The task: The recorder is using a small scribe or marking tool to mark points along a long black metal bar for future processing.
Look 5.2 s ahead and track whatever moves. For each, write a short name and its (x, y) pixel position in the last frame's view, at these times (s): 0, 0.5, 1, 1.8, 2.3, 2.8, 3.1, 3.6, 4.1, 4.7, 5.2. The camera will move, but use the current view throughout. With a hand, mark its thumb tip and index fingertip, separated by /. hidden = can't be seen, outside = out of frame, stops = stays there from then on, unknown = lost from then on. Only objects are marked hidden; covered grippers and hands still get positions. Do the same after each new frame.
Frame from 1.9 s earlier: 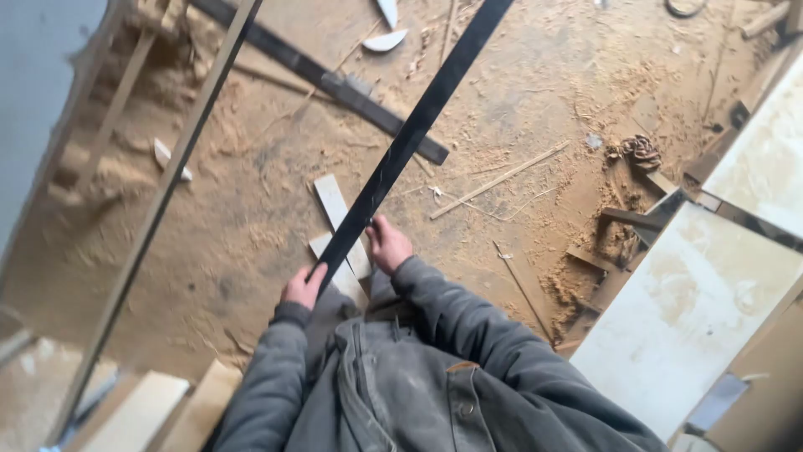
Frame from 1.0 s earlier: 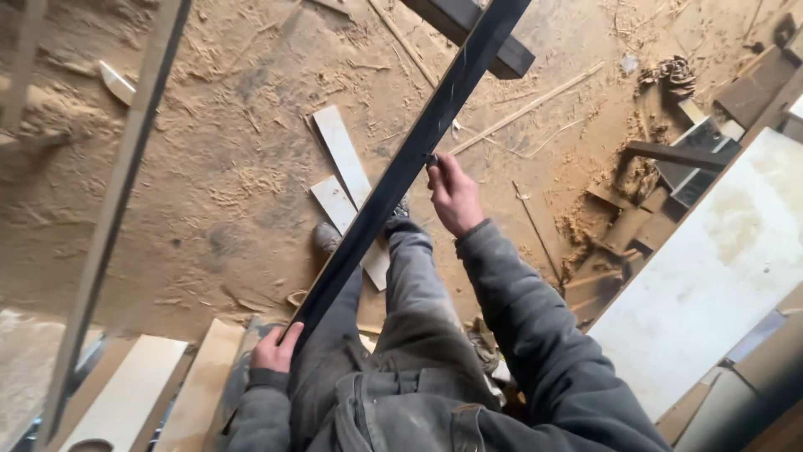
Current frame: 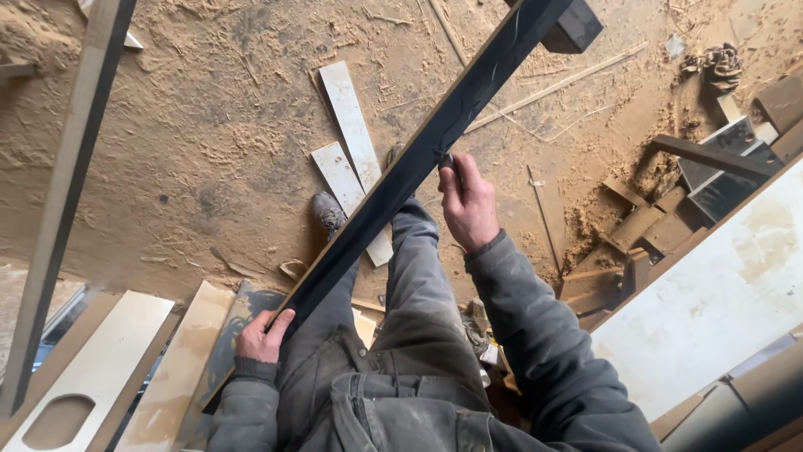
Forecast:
long black bar: (429, 143) (428, 145) (420, 154) (421, 158) (412, 165) (406, 179) (396, 188) (388, 208) (386, 216) (418, 170) (410, 178)
grey utility knife: (447, 162) (429, 177) (416, 195) (419, 198) (405, 207) (387, 234) (379, 244) (361, 272) (349, 290) (408, 220) (404, 226)
left hand: (288, 313)/(282, 317) (288, 312)/(283, 316) (289, 312)/(282, 321) (290, 310)/(284, 317) (290, 314)/(284, 324) (293, 314)/(285, 324) (294, 314)/(285, 326) (298, 316)/(289, 326) (301, 321)/(290, 332) (333, 277)/(320, 282) (324, 290)/(311, 303)
right hand: (444, 171)/(446, 162) (431, 187)/(433, 173) (415, 203)/(420, 188) (417, 207)/(420, 193) (403, 217)/(408, 205) (386, 243)/(390, 232) (378, 254)/(382, 241) (360, 282)/(363, 267) (349, 301)/(351, 284) (405, 228)/(407, 215) (403, 236)/(407, 225)

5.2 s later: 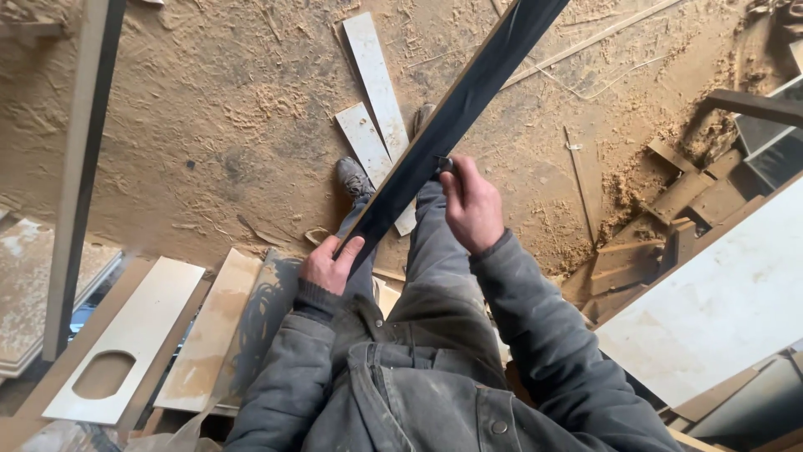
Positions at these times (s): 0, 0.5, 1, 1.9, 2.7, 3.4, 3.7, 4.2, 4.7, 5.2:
long black bar: (449, 118) (450, 123) (436, 138) (436, 140) (433, 143) (417, 164) (416, 163) (403, 181) (396, 193) (398, 194)
grey utility knife: (445, 164) (440, 183) (425, 194) (402, 221) (396, 222) (380, 239) (374, 250) (357, 269) (347, 284) (346, 290)
right hand: (444, 175)/(449, 163) (437, 196)/(439, 185) (425, 204)/(427, 190) (399, 231)/(401, 215) (399, 226)/(401, 211) (380, 246)/(382, 233) (371, 256)/(374, 242) (355, 278)/(357, 264) (345, 295)/(347, 280) (346, 298)/(349, 285)

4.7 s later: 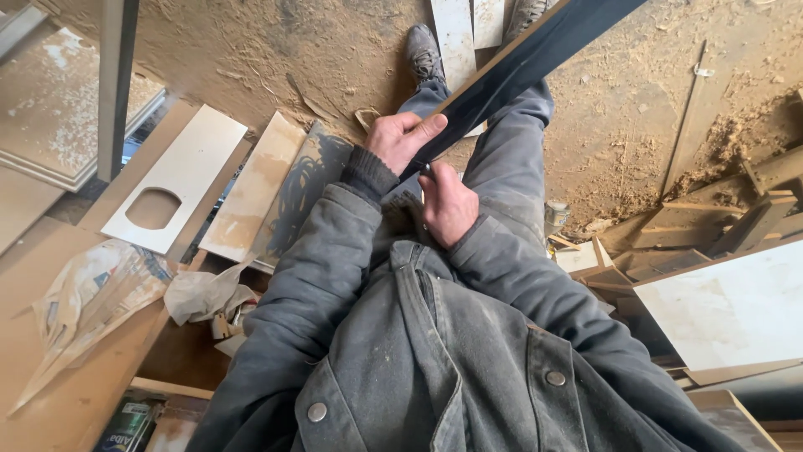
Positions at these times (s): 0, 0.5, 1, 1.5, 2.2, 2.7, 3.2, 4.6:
long black bar: (521, 65) (522, 67) (518, 67) (502, 84) (499, 90) (482, 97) (465, 108) (440, 135)
grey utility knife: (427, 169) (424, 177) (486, 129) (419, 181) (400, 196) (397, 196) (388, 202) (363, 225)
left hand: (442, 119)/(427, 142) (441, 122)/(423, 145) (400, 151)/(391, 161) (384, 168)/(380, 176) (383, 173)/(371, 189) (379, 171)/(370, 188) (379, 169)/(372, 185) (381, 171)/(376, 184)
right hand: (421, 182)/(429, 166) (421, 186)/(427, 172) (481, 138)/(488, 125) (417, 191)/(419, 173) (400, 205)/(404, 188) (396, 208)/(400, 193) (386, 209)/(389, 194) (359, 233)/(362, 221)

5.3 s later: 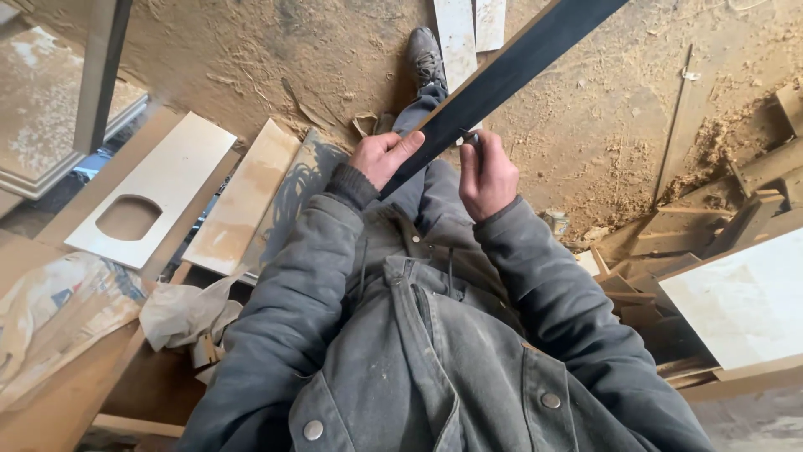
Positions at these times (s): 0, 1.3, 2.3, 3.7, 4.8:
long black bar: (507, 70) (482, 88) (509, 67) outside hidden
grey utility knife: (470, 139) (392, 199) (411, 178) (678, 25) outside
left hand: (418, 136)/(406, 160) (415, 136)/(400, 160) (385, 156)/(380, 176) (433, 117)/(416, 70) unknown
right hand: (465, 149)/(472, 136) (392, 210)/(396, 200) (411, 182)/(419, 171) (673, 25)/(677, 22) outside

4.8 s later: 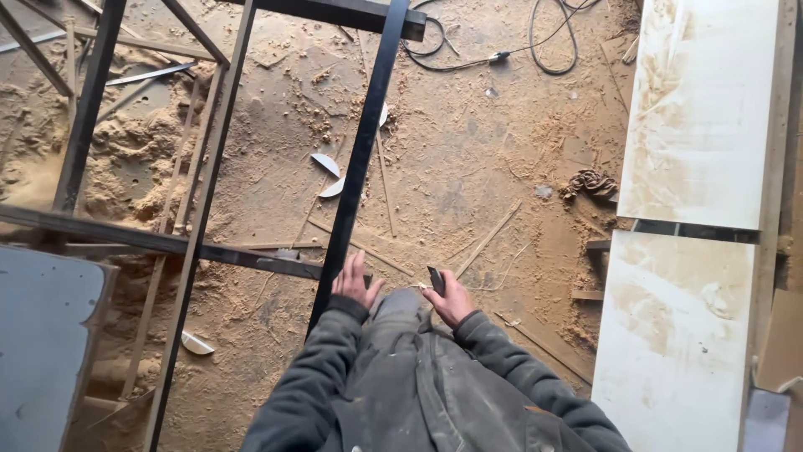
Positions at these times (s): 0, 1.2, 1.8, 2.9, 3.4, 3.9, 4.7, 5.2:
long black bar: (364, 141) (392, 15) (368, 131) (368, 147) (346, 191) (381, 175) (542, 382) (729, 427)
grey utility knife: (437, 280) (476, 59) (413, 15) (388, 51) (411, 41) (476, 28) (539, 131) (617, 209)
left hand: (384, 281)/(359, 252) (396, 87)/(368, 67) (395, 123)/(397, 135) (350, 179)/(352, 175) (344, 184)/(338, 168) (447, 158)/(414, 97) (629, 290)/(582, 213) (759, 382)/(692, 333)
right hand: (426, 290)/(439, 275) (473, 65)/(477, 63) (414, 19)/(404, 19) (397, 55)/(377, 52) (426, 48)/(398, 45) (491, 46)/(458, 33) (555, 151)/(520, 142) (631, 216)/(604, 227)

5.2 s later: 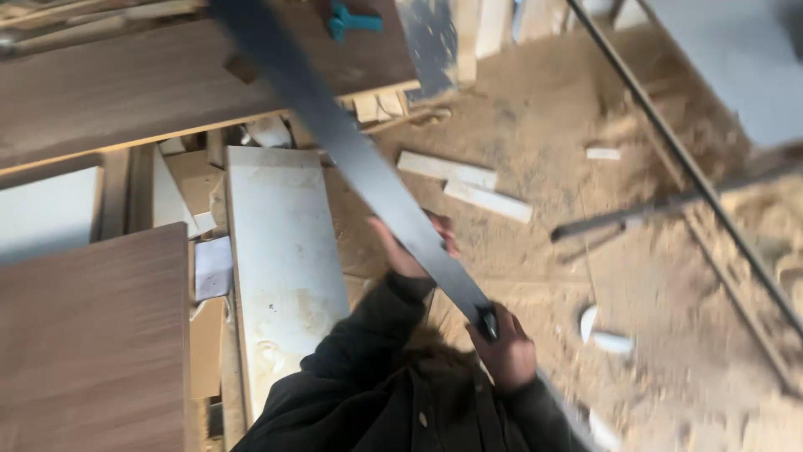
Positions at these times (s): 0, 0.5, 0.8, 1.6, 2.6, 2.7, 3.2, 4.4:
long black bar: (376, 186) (362, 259) (360, 245) (368, 182) (610, 249) (655, 302) (724, 396) (727, 426)
grey utility knife: (488, 323) (409, 282) (401, 255) (451, 230) (654, 422) outside outside outside
left hand: (366, 223)/(434, 229) (214, 233)/(301, 214) (324, 243)/(225, 208) (289, 215)/(366, 160) (565, 240)/(610, 206) (607, 287)/(657, 243) (674, 406)/(709, 354) (701, 427)/(730, 422)
right hand: (470, 324)/(492, 301) (406, 297)/(418, 260) (400, 267)/(408, 234) (435, 234)/(467, 199) (646, 374)/(699, 384) (670, 429)/(739, 438) outside outside

